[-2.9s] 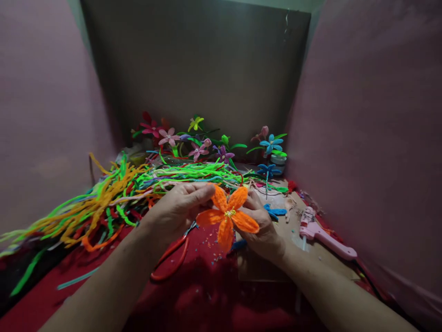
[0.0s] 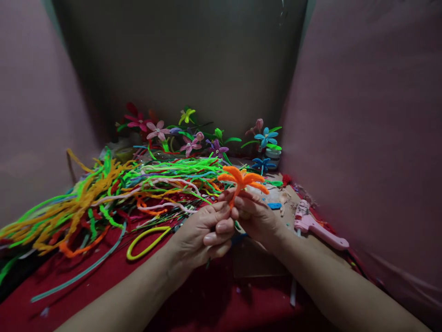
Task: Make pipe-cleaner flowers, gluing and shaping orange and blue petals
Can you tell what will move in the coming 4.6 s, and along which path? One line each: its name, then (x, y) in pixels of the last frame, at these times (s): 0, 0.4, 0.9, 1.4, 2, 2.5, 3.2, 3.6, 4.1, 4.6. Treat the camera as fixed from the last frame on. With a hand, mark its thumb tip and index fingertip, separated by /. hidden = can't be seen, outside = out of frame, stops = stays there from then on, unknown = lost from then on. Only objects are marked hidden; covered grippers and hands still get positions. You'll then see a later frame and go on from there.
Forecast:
orange pipe-cleaner flower: (242, 181) (242, 181) (240, 187) (240, 181) (237, 187) (234, 185) (238, 184) (235, 186) (238, 189) (241, 186)
left hand: (233, 206)/(237, 214) (231, 210)/(230, 213) (226, 207)/(223, 217) (231, 201)/(231, 211) (227, 206)/(223, 218) (222, 205)/(222, 212) (225, 209)/(228, 215) (225, 210)/(222, 221) (226, 212)/(224, 224) (223, 218)/(225, 229)
right hand: (236, 200)/(230, 198) (231, 198)/(232, 199) (230, 202)/(230, 203) (234, 201)/(230, 198) (228, 202)/(229, 202) (228, 205)/(225, 203) (228, 202)/(227, 199) (223, 207)/(221, 207) (225, 206)/(223, 201) (227, 202)/(227, 200)

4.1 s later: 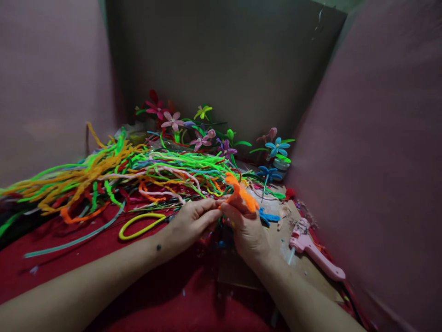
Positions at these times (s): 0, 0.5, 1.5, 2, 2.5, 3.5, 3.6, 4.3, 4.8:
orange pipe-cleaner flower: (239, 193) (243, 190) (258, 171) (251, 176) (252, 177) (240, 179) (236, 180) (240, 184) (240, 189)
left hand: (223, 213)/(218, 224) (219, 218)/(218, 230) (204, 191)/(205, 189) unknown
right hand: (223, 207)/(222, 201) (226, 203)/(227, 202) (244, 183)/(241, 184) (240, 188)/(239, 191) (237, 189)/(233, 191) (226, 199)/(222, 195) (226, 199)/(222, 196) (224, 200)/(224, 197) (225, 201)/(225, 197)

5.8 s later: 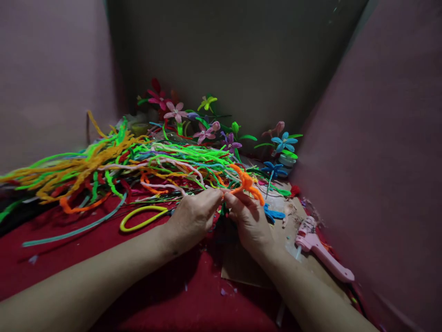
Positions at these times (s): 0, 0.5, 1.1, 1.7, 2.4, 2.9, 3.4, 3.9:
orange pipe-cleaner flower: (246, 183) (247, 177) (246, 186) (242, 172) (245, 183) (245, 176) (246, 182) (246, 180)
left hand: (220, 204)/(226, 205) (226, 202)/(224, 208) (220, 202)/(224, 207) (227, 197)/(222, 207) (224, 201)/(224, 209) (226, 199)/(225, 207) (225, 205)/(224, 213) (228, 200)/(222, 213)

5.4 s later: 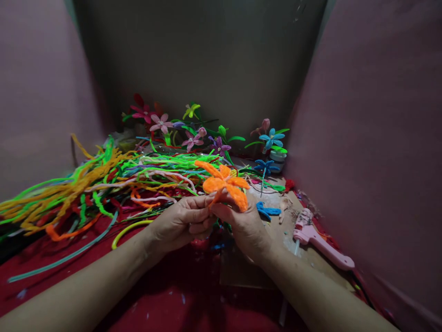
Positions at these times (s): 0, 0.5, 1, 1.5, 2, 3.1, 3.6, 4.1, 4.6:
orange pipe-cleaner flower: (224, 183) (232, 183) (230, 178) (231, 181) (231, 177) (229, 177) (236, 181) (231, 178) (232, 179)
left hand: (212, 210)/(220, 212) (217, 206)/(215, 214) (216, 201)/(213, 212) (218, 206)/(218, 219) (214, 205)/(215, 211) (217, 204)/(214, 214) (220, 212)/(221, 216) (215, 204)/(214, 213) (216, 214)/(218, 218)
right hand: (214, 207)/(216, 204) (216, 201)/(219, 207) (217, 202)/(214, 196) (216, 204)/(215, 200) (216, 204)/(213, 199) (214, 203)/(207, 198) (218, 200)/(214, 199) (214, 204)/(209, 197) (216, 205)/(216, 200)

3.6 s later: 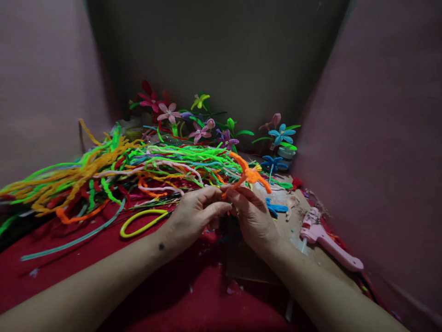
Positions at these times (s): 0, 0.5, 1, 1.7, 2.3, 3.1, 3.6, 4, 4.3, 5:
orange pipe-cleaner flower: (249, 174) (243, 171) (244, 172) (247, 169) (243, 171) (245, 173) (241, 167) (245, 176) (242, 172) (246, 179)
left hand: (231, 205)/(231, 209) (226, 196)/(225, 206) (225, 207)/(227, 211) (227, 203)/(230, 215) (223, 195)/(222, 206) (222, 199)/(217, 213) (224, 200)/(223, 209) (223, 204)/(224, 206) (223, 196)/(219, 206) (223, 203)/(222, 204)
right hand: (229, 192)/(224, 192) (225, 197)/(220, 189) (226, 197)/(226, 193) (228, 199)/(225, 193) (225, 197)/(221, 189) stops

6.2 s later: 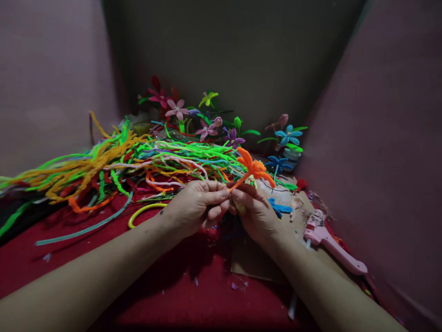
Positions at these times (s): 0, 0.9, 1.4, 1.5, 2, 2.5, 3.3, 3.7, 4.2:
orange pipe-cleaner flower: (253, 168) (254, 171) (255, 169) (256, 170) (254, 169) (258, 170) (259, 173) (258, 168) (273, 162)
left hand: (231, 193)/(228, 204) (233, 195)/(230, 202) (233, 196)/(230, 209) (234, 197)/(233, 209) (235, 195)/(231, 202) (236, 194)/(231, 208) (235, 198)/(234, 200) (235, 198)/(233, 206) (235, 187)/(237, 200)
right hand: (234, 193)/(231, 187) (232, 195)/(227, 189) (233, 195)/(229, 187) (234, 196)/(231, 189) (233, 195)/(233, 189) (233, 196)/(232, 187) (233, 193)/(232, 189) (234, 193)/(232, 188) (245, 187)/(245, 182)

